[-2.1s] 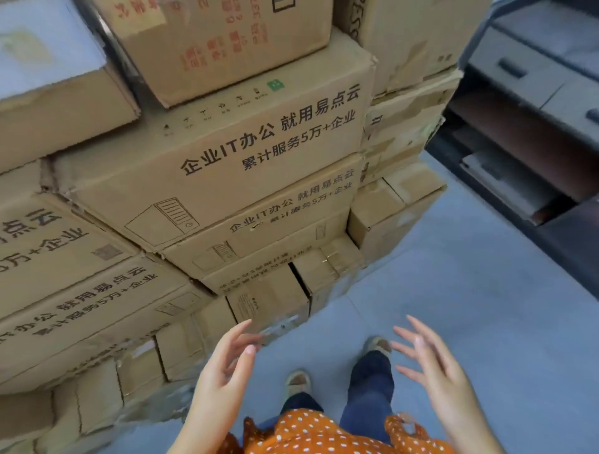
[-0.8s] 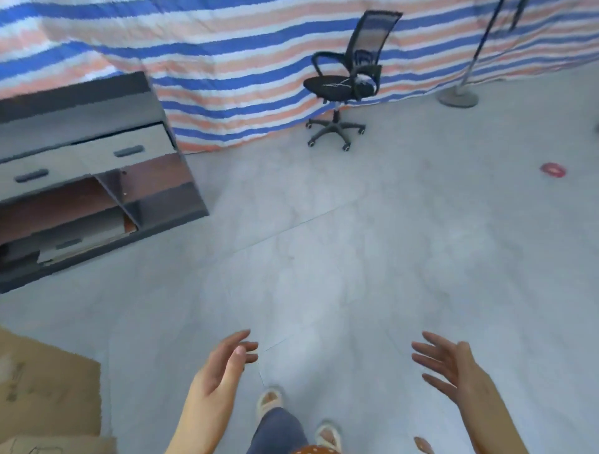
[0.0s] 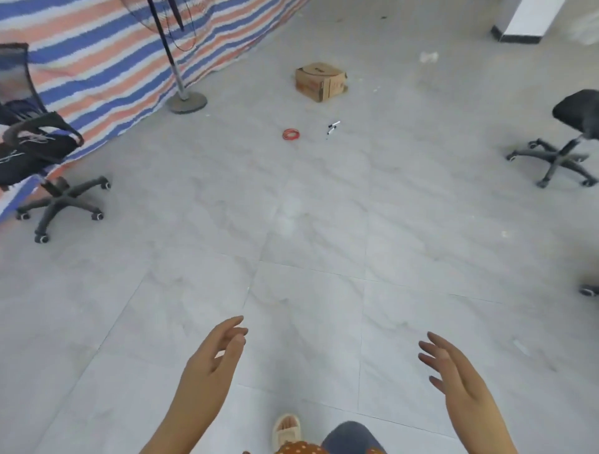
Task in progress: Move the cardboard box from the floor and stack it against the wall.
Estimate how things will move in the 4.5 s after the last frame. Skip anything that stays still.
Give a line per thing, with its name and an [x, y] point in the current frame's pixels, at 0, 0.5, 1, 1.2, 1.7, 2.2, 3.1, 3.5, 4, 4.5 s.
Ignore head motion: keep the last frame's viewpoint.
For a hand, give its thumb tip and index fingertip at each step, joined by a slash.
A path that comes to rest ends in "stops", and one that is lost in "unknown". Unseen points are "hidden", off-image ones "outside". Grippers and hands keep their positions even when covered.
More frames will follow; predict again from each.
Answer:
left hand: [238, 336]/[247, 320] [381, 201]/[387, 190] [388, 148]/[393, 141] [387, 103]/[391, 98] [381, 67]/[384, 63] [394, 38]/[396, 34] [369, 10]/[371, 6] outside outside [331, 8]/[331, 8]
right hand: [438, 351]/[422, 335] [510, 211]/[502, 201] [483, 146]/[478, 139] [472, 113]/[469, 105] [445, 78]/[442, 75] [441, 39]/[439, 33] [409, 15]/[407, 14] outside outside [356, 3]/[354, 4]

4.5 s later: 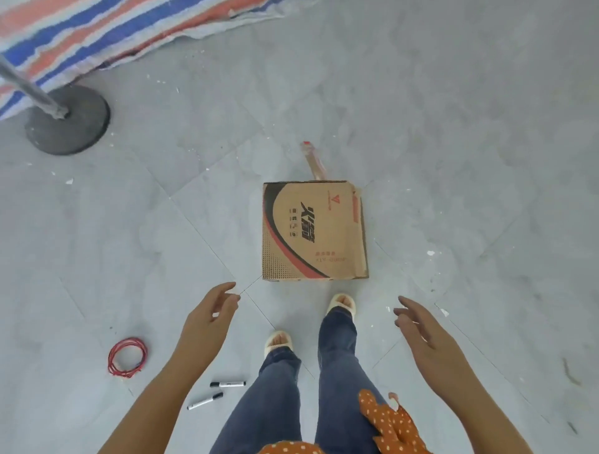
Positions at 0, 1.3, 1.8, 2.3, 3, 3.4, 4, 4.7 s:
brown cardboard box with red and black stripe: [314, 230] [308, 226] [305, 164] [256, 149] [246, 252] outside outside outside
left hand: [231, 296]/[239, 284] [260, 238]/[268, 239] [227, 181]/[240, 182] [120, 222]/[144, 216] outside/[216, 421] outside unknown
right hand: [399, 317]/[395, 299] [355, 235]/[348, 235] [387, 164]/[379, 167] [385, 127]/[372, 135] [346, 145]/[333, 162] [286, 335]/[284, 356] outside outside

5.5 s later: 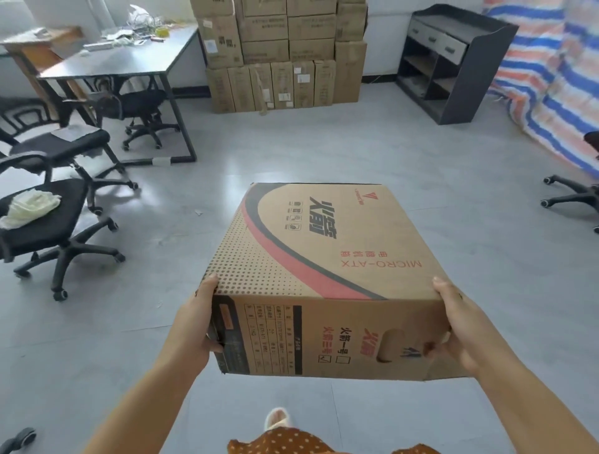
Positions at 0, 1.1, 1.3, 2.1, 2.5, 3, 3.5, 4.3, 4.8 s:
brown cardboard box with red and black stripe: [326, 273] [335, 103] [321, 84] [315, 36] [311, 27] outside outside outside outside
left hand: [211, 276]/[226, 283] [283, 103]/[289, 112] [273, 81]/[277, 91] [279, 30]/[281, 38] [279, 23]/[283, 27] outside outside outside outside
right hand: [431, 275]/[416, 281] [381, 95]/[374, 102] [363, 77]/[357, 84] [345, 29]/[340, 35] [337, 20]/[333, 25] outside outside outside outside

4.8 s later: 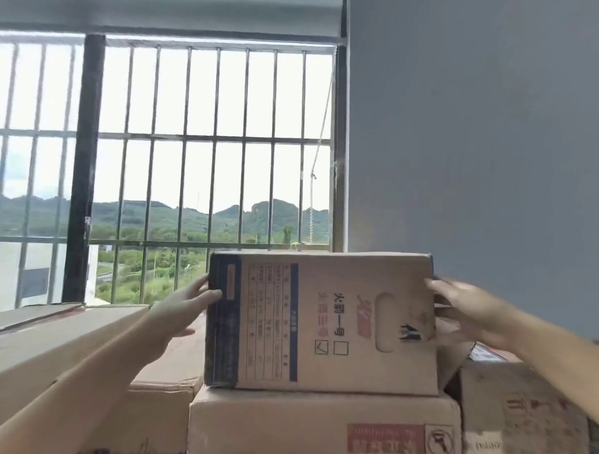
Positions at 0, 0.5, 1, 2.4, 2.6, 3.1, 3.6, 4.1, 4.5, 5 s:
brown cardboard box with red and black stripe: [323, 323] [332, 325] [338, 321] hidden hidden hidden hidden hidden hidden hidden
left hand: [220, 288]/[213, 271] [227, 379]/[225, 347] [229, 388]/[230, 345] outside unknown
right hand: [420, 282]/[409, 284] [424, 340]/[418, 320] [427, 352]/[428, 320] unknown

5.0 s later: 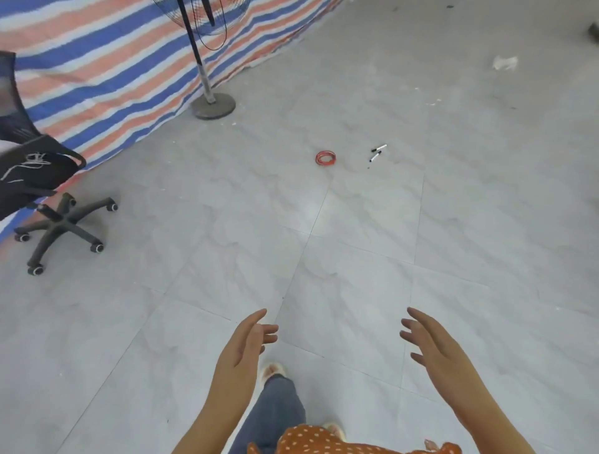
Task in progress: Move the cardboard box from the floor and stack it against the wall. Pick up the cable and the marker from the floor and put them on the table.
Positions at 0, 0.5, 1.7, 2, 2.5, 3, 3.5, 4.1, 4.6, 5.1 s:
coiled red cable: [326, 158] [326, 158] [326, 158] [326, 158] [326, 158] [324, 158] [329, 150] [345, 145] [348, 93] [341, 29]
pair of white markers with black caps: [377, 153] [377, 153] [377, 153] [377, 153] [377, 153] [377, 153] [381, 151] [376, 147] [379, 94] [376, 32]
left hand: [255, 324]/[270, 311] [285, 135]/[295, 134] [357, 35]/[358, 43] [357, 45]/[359, 48] [349, 119]/[347, 122] [333, 162]/[330, 162] [337, 155]/[335, 153] [351, 148]/[350, 147] [356, 97]/[355, 96] [349, 33]/[347, 32]
right hand: [412, 321]/[403, 307] [398, 160]/[396, 158] [438, 43]/[433, 46] [427, 39]/[423, 42] [387, 107]/[385, 110] [380, 160]/[374, 158] [382, 150]/[379, 148] [377, 144]/[376, 147] [379, 92]/[384, 91] [375, 27]/[383, 24]

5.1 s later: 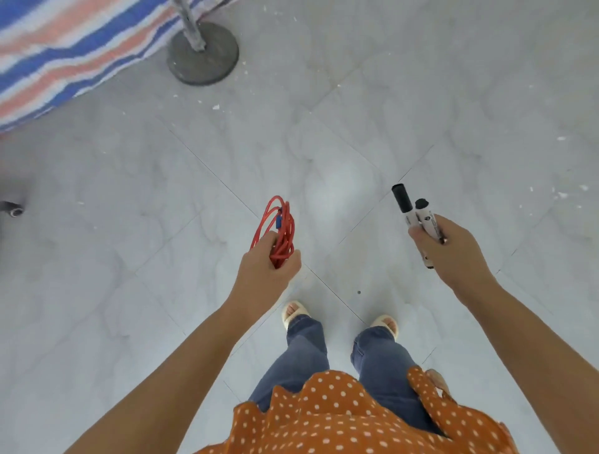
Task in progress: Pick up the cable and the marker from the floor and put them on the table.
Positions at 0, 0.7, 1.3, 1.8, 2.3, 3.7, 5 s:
coiled red cable: [276, 231] [142, 319] outside outside outside hidden hidden
pair of white markers with black caps: [419, 221] [321, 207] [292, 241] outside outside hidden hidden
left hand: [297, 249]/[289, 251] [178, 321]/[174, 329] [285, 429]/outside outside outside unknown
right hand: [412, 226]/[432, 245] [309, 222]/[335, 233] [294, 255]/[313, 250] outside outside unknown

